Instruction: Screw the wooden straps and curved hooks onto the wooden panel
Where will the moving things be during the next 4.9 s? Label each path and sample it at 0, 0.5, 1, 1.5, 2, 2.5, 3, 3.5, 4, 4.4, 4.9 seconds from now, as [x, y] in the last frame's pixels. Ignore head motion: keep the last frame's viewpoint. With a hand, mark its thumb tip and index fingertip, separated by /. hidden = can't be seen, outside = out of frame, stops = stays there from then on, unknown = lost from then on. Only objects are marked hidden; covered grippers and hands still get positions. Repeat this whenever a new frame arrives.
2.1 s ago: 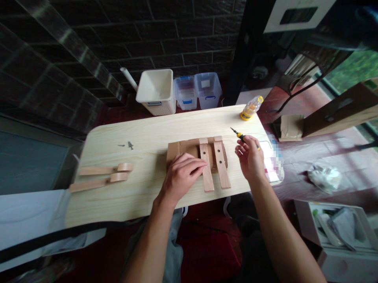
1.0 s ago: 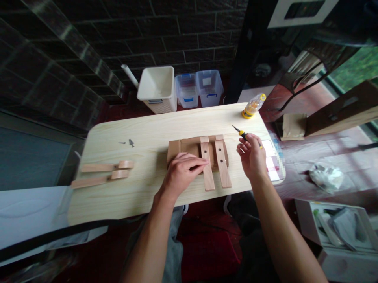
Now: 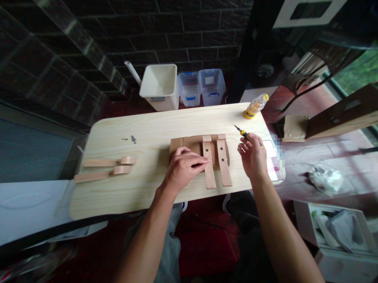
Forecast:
yellow and black screwdriver: [246, 135] [254, 134] [245, 145] [215, 157] [214, 158] [214, 158] [212, 159] [213, 158] [213, 158] [214, 159] [235, 139]
right hand: [248, 134]/[250, 137] [257, 131]/[254, 134] [233, 146]/[235, 151] [209, 160]/[213, 164] [207, 161]/[208, 161] [208, 163]/[207, 162] [208, 163]/[205, 160] [208, 164]/[205, 158] [211, 164]/[206, 157] [211, 165]/[206, 160] [225, 141]/[228, 148]

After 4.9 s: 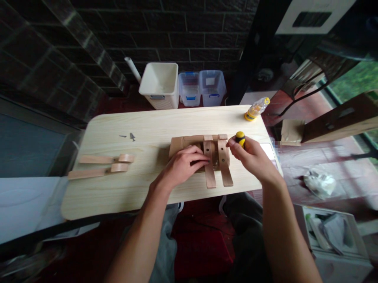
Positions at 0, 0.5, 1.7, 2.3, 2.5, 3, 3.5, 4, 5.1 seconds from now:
yellow and black screwdriver: [237, 140] [245, 143] [225, 148] [238, 142] [241, 141] [251, 138] [254, 144] [254, 149] [230, 145]
left hand: [206, 163]/[211, 162] [207, 162]/[211, 162] [206, 161]/[210, 160] [203, 163]/[210, 159] [201, 150]/[207, 148] [109, 154]/[120, 148] unknown
right hand: [227, 141]/[230, 149] [246, 131]/[235, 144] [211, 152]/[217, 156] [221, 146]/[224, 153] [226, 145]/[226, 152] [236, 143]/[232, 148] [243, 144]/[237, 151] [246, 146]/[239, 157] [226, 139]/[222, 150]

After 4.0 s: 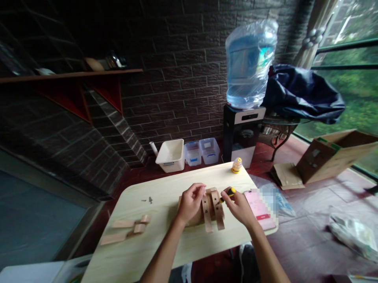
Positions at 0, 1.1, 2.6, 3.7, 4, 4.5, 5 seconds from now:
yellow and black screwdriver: [229, 193] [218, 194] [205, 201] stops
left hand: [204, 189]/[204, 182] [205, 212]/[207, 210] [205, 209]/[204, 212] [205, 209]/[206, 211] stops
right hand: [221, 192]/[223, 201] [214, 190]/[214, 199] [197, 206]/[197, 199] [206, 204]/[196, 196] [203, 204]/[198, 198] [206, 209]/[195, 201] [204, 206]/[197, 201]

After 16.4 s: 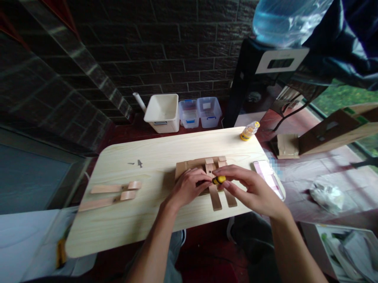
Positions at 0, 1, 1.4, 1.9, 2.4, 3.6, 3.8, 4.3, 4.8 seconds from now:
right hand: [223, 185]/[213, 177] [219, 188]/[214, 179] [221, 184]/[214, 188] [221, 184]/[213, 179] [220, 186]/[215, 180] [222, 183]/[211, 182] [219, 186]/[212, 185] [221, 183]/[212, 178] [217, 184]/[208, 179]

